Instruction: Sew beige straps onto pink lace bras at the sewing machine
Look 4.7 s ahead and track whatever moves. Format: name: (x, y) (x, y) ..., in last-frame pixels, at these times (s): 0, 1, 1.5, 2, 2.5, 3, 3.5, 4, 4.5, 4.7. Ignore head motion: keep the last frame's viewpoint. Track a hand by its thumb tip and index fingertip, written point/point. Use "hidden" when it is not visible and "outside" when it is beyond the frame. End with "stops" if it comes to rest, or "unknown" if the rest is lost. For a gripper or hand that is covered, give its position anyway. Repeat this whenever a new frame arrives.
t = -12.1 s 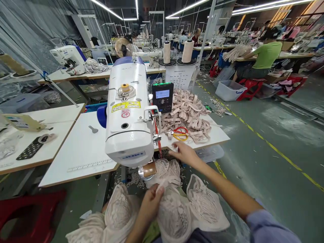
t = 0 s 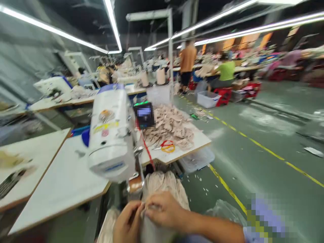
pink lace bra: (154, 229) (142, 216) (143, 202) (141, 203) (145, 201) (149, 194) (150, 195) (148, 195) (145, 193) (145, 194)
beige strap: (144, 208) (140, 201) (133, 188) (135, 188) hidden hidden hidden hidden hidden hidden
right hand: (144, 213)/(143, 213) (141, 203)/(140, 207) (137, 183)/(137, 190) (139, 185)/(137, 183) (145, 186)/(141, 178) unknown

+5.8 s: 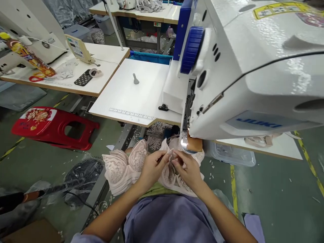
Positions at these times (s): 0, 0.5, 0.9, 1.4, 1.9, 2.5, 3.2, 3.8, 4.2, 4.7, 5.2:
pink lace bra: (175, 178) (186, 177) (189, 178) (185, 179) (182, 179) (177, 178) (186, 179) (201, 184) (209, 164) (208, 161) (202, 158)
red and yellow scissors: hidden (239, 130) (231, 149) (216, 187) (194, 176) (189, 174) hidden hidden hidden hidden hidden
beige strap: (171, 156) (177, 155) (178, 155) (176, 156) (175, 158) (173, 158) (177, 155) (204, 164) hidden hidden hidden
left hand: (168, 154)/(171, 158) (177, 155)/(172, 166) (180, 158)/(178, 165) (178, 154)/(178, 159) (176, 158)/(176, 165) (173, 155)/(174, 164) (170, 155)/(175, 156) (201, 168)/(194, 176) (195, 151)/(194, 147) (192, 146)/(182, 159) (189, 147)/(186, 146)
right hand: (173, 159)/(169, 151) (193, 151)/(187, 148) (228, 126)/(227, 122) (209, 189)/(205, 176) (196, 180)/(191, 169) (189, 179)/(185, 166) unknown

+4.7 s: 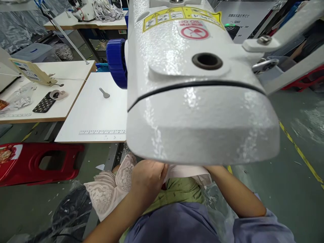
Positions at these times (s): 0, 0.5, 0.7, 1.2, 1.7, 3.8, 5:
pink lace bra: (185, 172) (178, 170) (176, 170) (184, 169) (189, 168) (196, 203) (186, 224)
left hand: (166, 160)/(160, 175) (162, 162)/(162, 160) (158, 162)/(159, 161) (166, 161)/(166, 160) (170, 165)/(171, 160) (195, 209)/(188, 201) (185, 207)/(191, 193)

